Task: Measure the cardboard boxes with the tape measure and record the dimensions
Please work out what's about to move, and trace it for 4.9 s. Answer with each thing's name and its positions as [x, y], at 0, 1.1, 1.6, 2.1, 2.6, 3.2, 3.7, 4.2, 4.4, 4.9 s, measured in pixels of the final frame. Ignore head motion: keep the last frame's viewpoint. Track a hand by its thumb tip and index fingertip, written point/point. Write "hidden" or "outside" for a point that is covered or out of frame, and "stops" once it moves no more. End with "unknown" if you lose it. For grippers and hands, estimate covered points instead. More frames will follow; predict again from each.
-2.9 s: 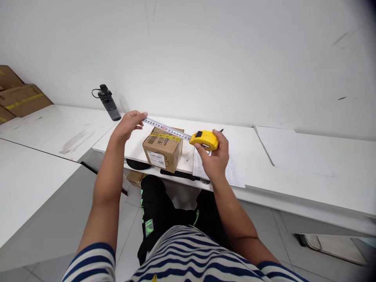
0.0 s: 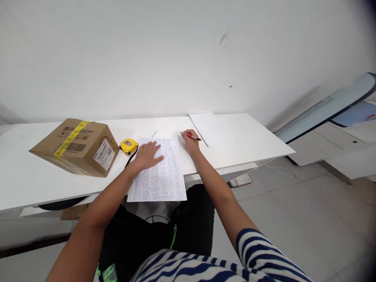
yellow tape measure: [129, 146] [129, 146] [129, 146] [129, 146] [129, 146] [129, 146] [139, 145] [154, 143] [156, 157] [128, 190]
red and black pen: [193, 137] [183, 135] [183, 135] [184, 135] [184, 135] [185, 136] [170, 141] [168, 140] [168, 141] [169, 144]
left hand: [163, 155]/[160, 146] [165, 149]/[163, 141] [165, 149]/[162, 141] [165, 148]/[162, 141] [164, 148]/[162, 140] [164, 149]/[162, 143] [141, 141]/[132, 136] [169, 151]/[163, 133] [183, 174]/[181, 156] [117, 180]/[109, 190]
right hand: [180, 133]/[182, 134] [175, 135]/[176, 140] [175, 135]/[176, 140] [176, 135]/[177, 140] [176, 135]/[177, 140] [177, 136]/[178, 141] [178, 139]/[175, 132] [176, 134]/[173, 134] [166, 158]/[158, 144] [132, 197]/[136, 166]

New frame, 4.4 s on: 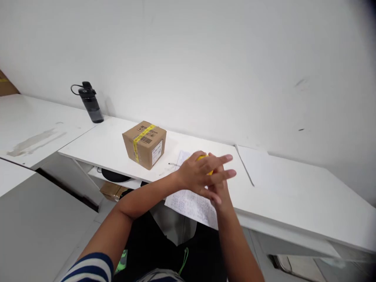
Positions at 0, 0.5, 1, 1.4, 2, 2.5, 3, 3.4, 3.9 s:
small cardboard box with yellow tape: [145, 144] [145, 144] [145, 144] [145, 144] [144, 145] [161, 152] [166, 153] stops
yellow tape measure: [205, 163] [184, 174] [192, 163] [164, 139] [158, 146] [191, 150] [216, 156] [193, 150] [188, 146]
left hand: [224, 190]/[225, 174] [176, 164]/[163, 171] [134, 120]/[130, 124] [137, 123]/[133, 128] [144, 125]/[140, 125] [162, 132]/[153, 124] [181, 119]/[165, 128] [152, 125]/[148, 129] [159, 131]/[151, 133]
right hand: [212, 167]/[206, 154] [179, 183]/[188, 162] [188, 171]/[196, 153] [163, 146]/[166, 130] [156, 154]/[158, 140] [185, 148]/[192, 148] [202, 161]/[216, 151] [189, 155]/[196, 147] [184, 150]/[190, 143]

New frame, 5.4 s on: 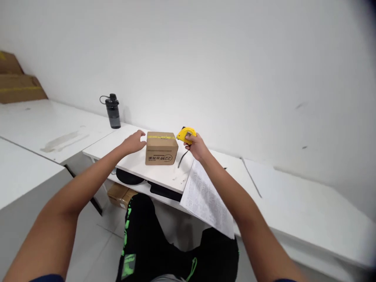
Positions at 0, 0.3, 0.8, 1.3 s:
yellow tape measure: [186, 136] [164, 132] [187, 135] [183, 137]
left hand: [149, 143]/[147, 139] [157, 128]/[155, 143] [150, 138]/[144, 142] [154, 141]/[147, 146]
right hand: [186, 137]/[189, 133] [162, 134]/[165, 128] [185, 126]/[188, 131] [182, 131]/[186, 133]

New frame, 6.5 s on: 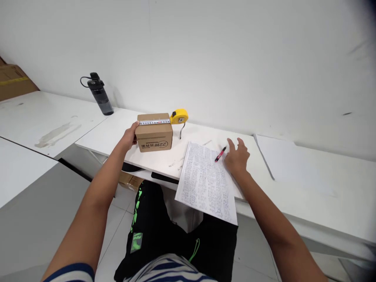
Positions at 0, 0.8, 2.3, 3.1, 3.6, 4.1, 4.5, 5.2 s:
yellow tape measure: hidden [148, 122] [188, 136] [189, 135] [191, 133] [194, 135] [192, 134] [195, 131]
right hand: [224, 151]/[225, 141] [145, 128]/[146, 117] [182, 142]/[191, 124] [185, 138]/[193, 124] [185, 137]/[193, 122] [188, 140]/[195, 125] [187, 140]/[193, 125] [190, 134]/[198, 117]

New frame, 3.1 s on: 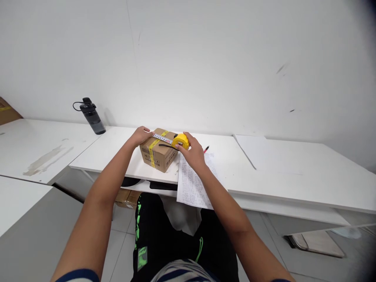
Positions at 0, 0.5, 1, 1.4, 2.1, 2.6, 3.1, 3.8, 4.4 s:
small cardboard box with yellow tape: [159, 151] [159, 151] [159, 151] [159, 151] [157, 156] [153, 162] stops
yellow tape measure: [181, 142] [182, 140] [185, 141] [183, 141] [185, 137] [151, 140] [157, 137] [183, 144] [180, 145]
left hand: [156, 135]/[149, 132] [156, 134]/[151, 138] [155, 134]/[152, 137] [155, 134]/[150, 137] [140, 142]/[139, 150] [135, 138]/[137, 145] [147, 133]/[136, 140] [146, 146]/[140, 143] [147, 144]/[142, 142]
right hand: [177, 145]/[182, 133] [178, 144]/[182, 131] [180, 146]/[184, 133] [179, 146]/[183, 133] [181, 140]/[185, 126] [147, 146]/[148, 128] [154, 144]/[159, 127] unknown

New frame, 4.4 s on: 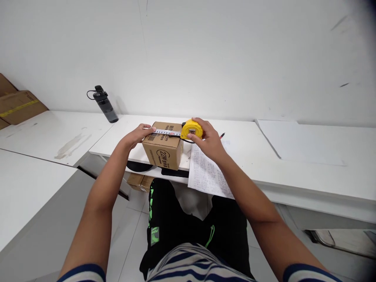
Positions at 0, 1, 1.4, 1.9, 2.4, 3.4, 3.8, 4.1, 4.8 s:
small cardboard box with yellow tape: [163, 146] [165, 139] [169, 131] stops
yellow tape measure: [192, 131] [263, 138] [232, 159] [220, 130] [208, 132] [210, 134] stops
red and black pen: [222, 136] [222, 136] [222, 136] [222, 136] [251, 126] [243, 132] [243, 133] [244, 132] [247, 132]
left hand: [157, 130]/[151, 129] [153, 126]/[149, 122] [203, 152]/[196, 141] [223, 127]/[217, 127] [213, 127]/[209, 128] [215, 131]/[211, 130] stops
right hand: [188, 136]/[190, 120] [272, 135]/[264, 130] [240, 152]/[229, 154] [236, 134]/[230, 127] [239, 124]/[237, 129] [231, 131]/[230, 138] [231, 131]/[231, 138] [232, 131]/[232, 139] [235, 131]/[233, 138]

